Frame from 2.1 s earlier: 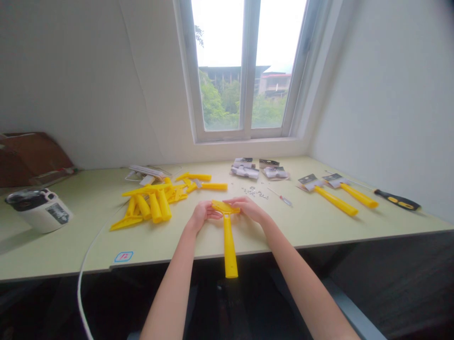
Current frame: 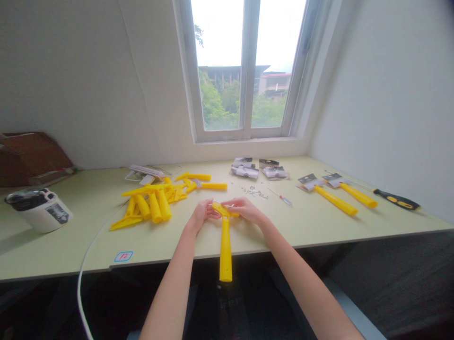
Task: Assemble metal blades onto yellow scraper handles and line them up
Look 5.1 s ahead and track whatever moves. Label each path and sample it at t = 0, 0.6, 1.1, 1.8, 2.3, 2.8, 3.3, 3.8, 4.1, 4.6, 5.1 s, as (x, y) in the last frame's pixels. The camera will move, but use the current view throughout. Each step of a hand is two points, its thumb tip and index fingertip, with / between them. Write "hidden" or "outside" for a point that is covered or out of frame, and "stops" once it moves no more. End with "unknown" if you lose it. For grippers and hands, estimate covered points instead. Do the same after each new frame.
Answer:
yellow scraper with metal blade: (226, 234) (227, 229) (220, 224) (220, 225) (224, 226) stops
left hand: (215, 199)/(220, 206) (217, 198)/(218, 200) (227, 200)/(230, 204) (229, 203)/(230, 207) (232, 208)/(233, 211) stops
right hand: (228, 210)/(222, 206) (228, 202)/(228, 207) (228, 199)/(232, 206) (255, 194)/(254, 196) (240, 195)/(239, 195) (230, 199)/(229, 201) (236, 193)/(235, 194) (275, 196)/(271, 197) (268, 197)/(265, 199) (256, 199)/(252, 203) (241, 206)/(239, 209)

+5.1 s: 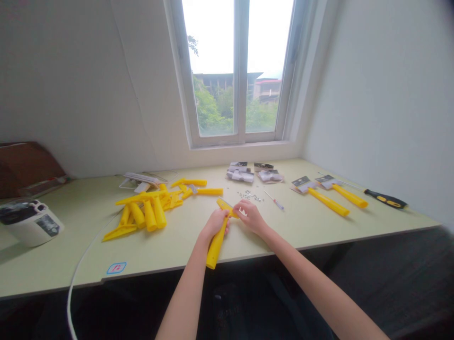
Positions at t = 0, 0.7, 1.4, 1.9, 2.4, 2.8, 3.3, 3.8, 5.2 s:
yellow scraper with metal blade: (220, 232) (220, 231) (220, 232) (220, 231) (222, 234) (225, 232) (223, 235) (222, 234) (220, 216)
left hand: (228, 213)/(229, 216) (228, 211)/(229, 216) (228, 211)/(229, 215) (226, 209)/(229, 214) (225, 207)/(223, 207) (232, 229)/(235, 211) (230, 228)/(235, 213) (228, 219)/(233, 210) (225, 204)/(222, 194)
right hand: (237, 211)/(235, 214) (256, 200)/(252, 199) (266, 198)/(265, 202) (236, 207)/(233, 210) (237, 209)/(238, 215) (237, 210)/(239, 216) (236, 211)/(237, 216) (236, 208)/(235, 213) (237, 201)/(235, 202)

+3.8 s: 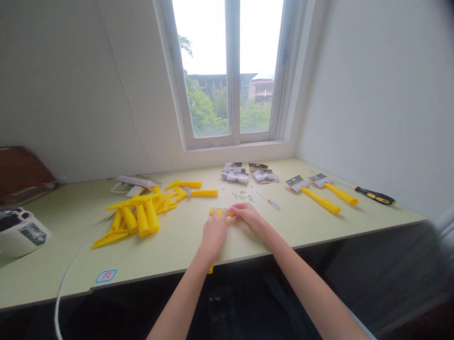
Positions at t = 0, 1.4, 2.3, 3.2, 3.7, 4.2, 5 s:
yellow scraper with metal blade: (216, 236) (214, 218) (212, 215) (213, 217) stops
small clear-handled screwdriver: (269, 200) (269, 200) hidden (262, 194) (239, 194) stops
left hand: (222, 221)/(227, 211) (219, 205)/(216, 195) (215, 204)/(211, 197) stops
right hand: (229, 209)/(229, 214) (232, 202)/(230, 203) (251, 194)/(249, 195) (263, 193)/(263, 193) (245, 192)/(243, 193) stops

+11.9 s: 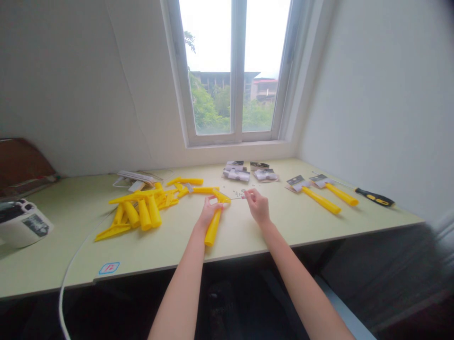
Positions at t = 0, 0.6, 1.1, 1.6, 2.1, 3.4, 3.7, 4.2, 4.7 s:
small clear-handled screwdriver: (244, 197) (243, 195) (243, 195) (243, 196) (243, 195) (264, 197) hidden hidden hidden

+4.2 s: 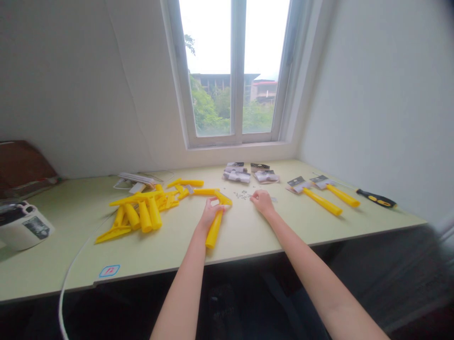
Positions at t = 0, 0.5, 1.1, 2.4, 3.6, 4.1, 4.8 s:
right hand: (252, 197)/(252, 199) (249, 192)/(248, 195) (226, 196)/(224, 197) (224, 197)/(223, 200) (268, 195)/(267, 193) (272, 196)/(270, 195) (271, 189)/(271, 196)

